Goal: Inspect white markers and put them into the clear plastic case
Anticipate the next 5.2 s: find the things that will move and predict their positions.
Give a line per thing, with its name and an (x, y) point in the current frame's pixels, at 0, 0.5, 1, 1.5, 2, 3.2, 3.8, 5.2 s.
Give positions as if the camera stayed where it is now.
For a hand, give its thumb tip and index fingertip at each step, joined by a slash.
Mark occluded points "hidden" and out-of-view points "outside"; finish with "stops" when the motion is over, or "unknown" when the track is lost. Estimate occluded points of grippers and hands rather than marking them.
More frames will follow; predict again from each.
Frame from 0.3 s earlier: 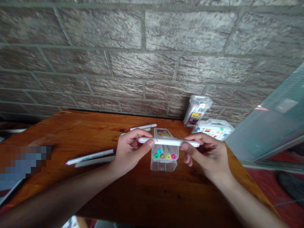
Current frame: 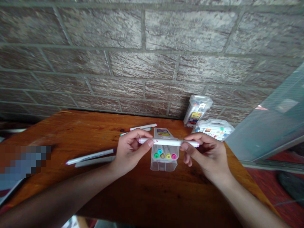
white marker with pink ends: (169, 142) (169, 143) (168, 143) (169, 143) (168, 142) (168, 142) (168, 140) (168, 136)
left hand: (155, 140)/(152, 140) (156, 142)/(152, 141) (154, 141)/(152, 140) (155, 141)/(152, 140) (152, 140)/(151, 137) (152, 140)/(153, 139) (148, 137)/(152, 135) (142, 133)/(149, 130)
right hand: (181, 144)/(183, 142) (181, 144)/(183, 142) (181, 145)/(183, 143) (180, 145)/(183, 143) (185, 144)/(183, 140) (183, 143)/(184, 141) (186, 140)/(185, 138) (195, 135)/(189, 134)

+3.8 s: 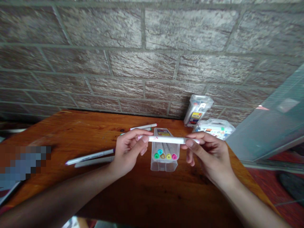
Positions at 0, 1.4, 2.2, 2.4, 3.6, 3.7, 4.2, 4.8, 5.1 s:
left hand: (148, 137)/(152, 135) (142, 133)/(149, 130) (140, 132)/(148, 127) (140, 132)/(149, 126) (143, 134)/(149, 130) (143, 134)/(149, 130) (150, 138)/(151, 134) (155, 142)/(152, 140) (156, 142)/(152, 140)
right hand: (186, 140)/(185, 139) (196, 135)/(189, 134) (198, 135)/(190, 132) (199, 135)/(190, 131) (195, 137)/(190, 135) (195, 137)/(189, 135) (195, 135)/(188, 136) (180, 147)/(185, 142) (182, 146)/(185, 142)

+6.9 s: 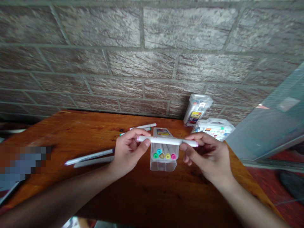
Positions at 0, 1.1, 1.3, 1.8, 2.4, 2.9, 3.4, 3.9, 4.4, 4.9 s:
white marker with pink ends: (167, 141) (167, 141) (167, 141) (168, 139) (168, 135) (168, 134) stops
left hand: (150, 139)/(150, 138) (153, 141)/(149, 138) (153, 141)/(150, 139) (153, 139)/(151, 137) (146, 133)/(149, 130) (143, 131)/(148, 128) (141, 131)/(147, 127) stops
right hand: (180, 145)/(184, 142) (182, 144)/(184, 141) (180, 145)/(184, 142) (183, 142)/(184, 140) (192, 135)/(186, 133) (193, 134)/(189, 131) (196, 133)/(190, 129) (197, 132)/(190, 129) stops

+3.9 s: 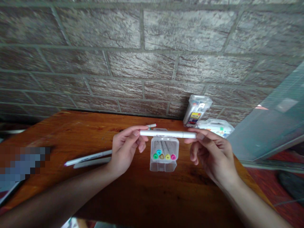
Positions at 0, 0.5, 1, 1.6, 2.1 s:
left hand: (140, 132)/(147, 127) (140, 132)/(147, 128) (140, 131)/(147, 127) (147, 135)/(149, 132) (153, 136)/(150, 135)
right hand: (197, 133)/(190, 130) (198, 133)/(191, 129) (198, 132)/(191, 130) (198, 132)/(194, 138) (187, 140)/(185, 137)

